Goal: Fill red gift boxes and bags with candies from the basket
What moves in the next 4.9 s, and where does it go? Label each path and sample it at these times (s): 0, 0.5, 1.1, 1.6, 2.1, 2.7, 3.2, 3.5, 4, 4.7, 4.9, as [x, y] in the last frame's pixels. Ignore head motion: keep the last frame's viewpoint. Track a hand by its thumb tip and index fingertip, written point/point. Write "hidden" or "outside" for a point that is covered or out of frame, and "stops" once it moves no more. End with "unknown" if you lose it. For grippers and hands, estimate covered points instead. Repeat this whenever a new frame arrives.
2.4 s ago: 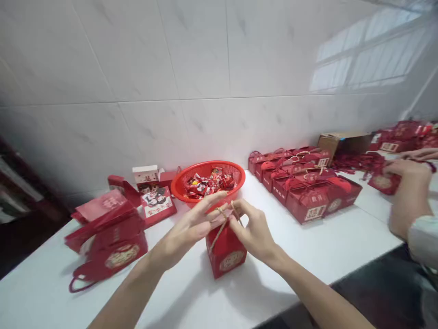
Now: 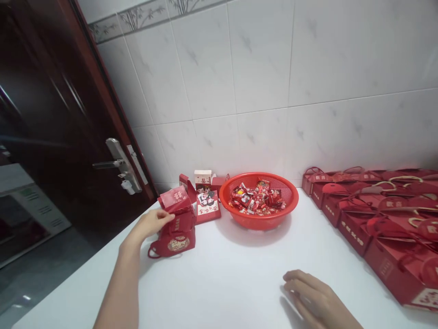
red gift box with red cord handles and round gold emblem: [174, 237] [185, 236] [271, 254] [265, 245] [256, 249] [256, 251] [256, 248] [255, 257] stops
handful of red wrapped candies: hidden hidden hidden hidden hidden hidden hidden hidden hidden [286, 224] [291, 236]
left hand: [173, 213]/[168, 221] [188, 222]/[183, 215] [270, 252]/[278, 265] [268, 269]/[267, 265] [251, 278]/[264, 234] [256, 277]/[254, 225] [260, 249]/[259, 226] [262, 196]/[264, 196] [257, 196]/[255, 196] [285, 213]/[282, 215] [297, 227]/[294, 230]
right hand: [293, 291]/[283, 295] [287, 292]/[281, 303] [279, 236]/[281, 219] [288, 253]/[275, 239] [275, 256]/[266, 254] [266, 271]/[260, 237] [273, 266]/[263, 234] [291, 239]/[277, 228] [286, 241]/[279, 228] [291, 235]/[292, 214] [284, 241]/[278, 231]

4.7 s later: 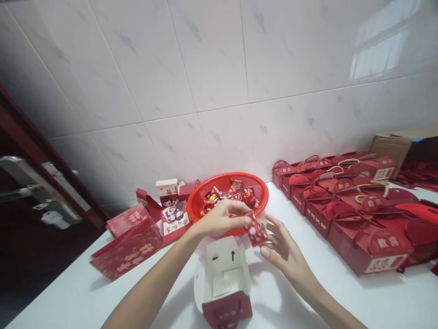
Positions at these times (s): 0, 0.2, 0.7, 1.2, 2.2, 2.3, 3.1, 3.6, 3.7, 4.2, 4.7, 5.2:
handful of red wrapped candies: [257, 230] [262, 244] [265, 242] [271, 241] [269, 243] [268, 243] [267, 242] [269, 240] [269, 239] [268, 245] [269, 249] [272, 249]
left hand: [253, 220]/[252, 221] [266, 234]/[265, 236] [225, 203]/[226, 203] [228, 219]/[230, 210] [228, 211]/[229, 206] [230, 207]/[230, 205] [227, 204]/[224, 209] [248, 202]/[247, 200] [262, 217]/[263, 208] [270, 239]/[266, 238] [274, 252]/[267, 240] [225, 227]/[232, 213]
right hand: [262, 244]/[263, 217] [254, 254]/[250, 240] [260, 247]/[257, 247] [265, 248]/[259, 243] [261, 251]/[258, 248] [261, 251]/[258, 249] [259, 249]/[259, 246] [261, 245]/[260, 242] [260, 245]/[259, 242] [264, 242]/[256, 242] [268, 231]/[257, 243] [266, 232]/[260, 244]

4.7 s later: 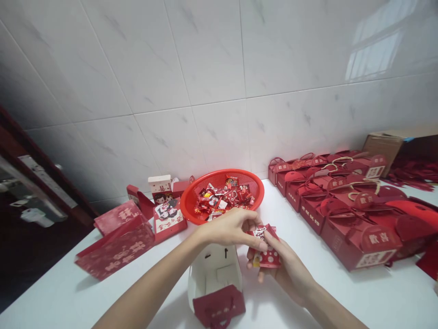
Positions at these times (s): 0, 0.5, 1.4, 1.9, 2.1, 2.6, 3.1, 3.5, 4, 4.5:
left hand: [269, 250]/[262, 238] [220, 225]/[228, 210] [229, 201]/[219, 201] [225, 197]/[214, 198] [225, 197]/[214, 200] [237, 215]/[244, 206] [228, 201]/[236, 194] [228, 197]/[236, 182] [226, 197]/[236, 186] [226, 196]/[235, 186]

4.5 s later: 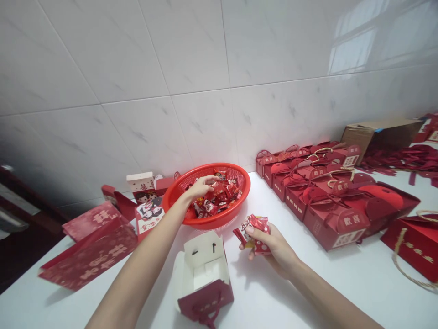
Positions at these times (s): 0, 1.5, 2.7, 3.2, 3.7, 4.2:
left hand: [213, 191]/[222, 181] [215, 217]/[226, 214] [237, 194]/[240, 194] [228, 197]/[234, 193] [219, 192]/[218, 188] [191, 247]/[197, 242]

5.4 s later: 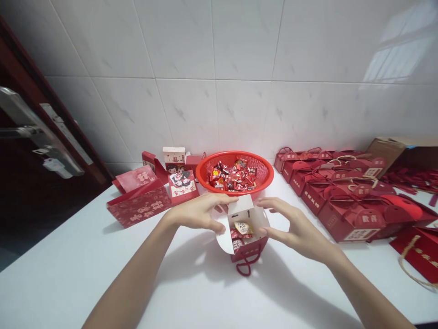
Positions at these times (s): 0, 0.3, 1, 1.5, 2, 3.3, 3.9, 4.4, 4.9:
red gift box with red cord handles and round gold emblem: [244, 234] [249, 234] [247, 228] [250, 231] [249, 232] [250, 238] [251, 236] [260, 236] [266, 226]
left hand: [225, 231]/[244, 202] [239, 228]/[250, 198] [233, 222]/[244, 202] [237, 233]/[240, 224] [246, 226]/[250, 203] [252, 229]/[249, 218] [252, 211]/[250, 209] [270, 221]/[273, 190] [258, 219]/[257, 203]
right hand: [261, 227]/[255, 206] [267, 246]/[263, 210] [267, 251]/[270, 209] [259, 222]/[264, 196] [256, 232]/[251, 215] [264, 222]/[265, 219] [289, 209]/[284, 198] [259, 210]/[258, 196] [264, 201]/[265, 192]

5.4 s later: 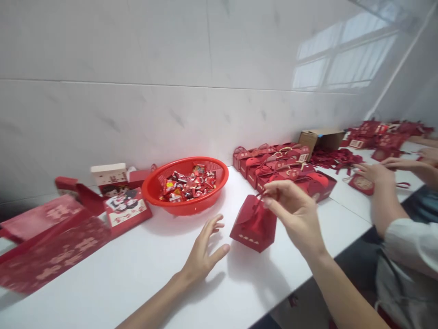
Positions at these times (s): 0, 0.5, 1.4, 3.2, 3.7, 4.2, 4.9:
red gift box with red cord handles and round gold emblem: [254, 225] [356, 214] [334, 204] stops
dark red gift box with cream label: [140, 176] [140, 176] [140, 176] [140, 176] [142, 175] [143, 146] [215, 220]
left hand: [228, 242]/[223, 215] [232, 246]/[234, 246] [230, 252]/[235, 249] [27, 213]/[11, 212] [138, 181]/[148, 176] [114, 152]/[124, 152] [195, 236]/[209, 239]
right hand: [266, 197]/[267, 189] [352, 182]/[353, 179] [313, 177]/[311, 176] unknown

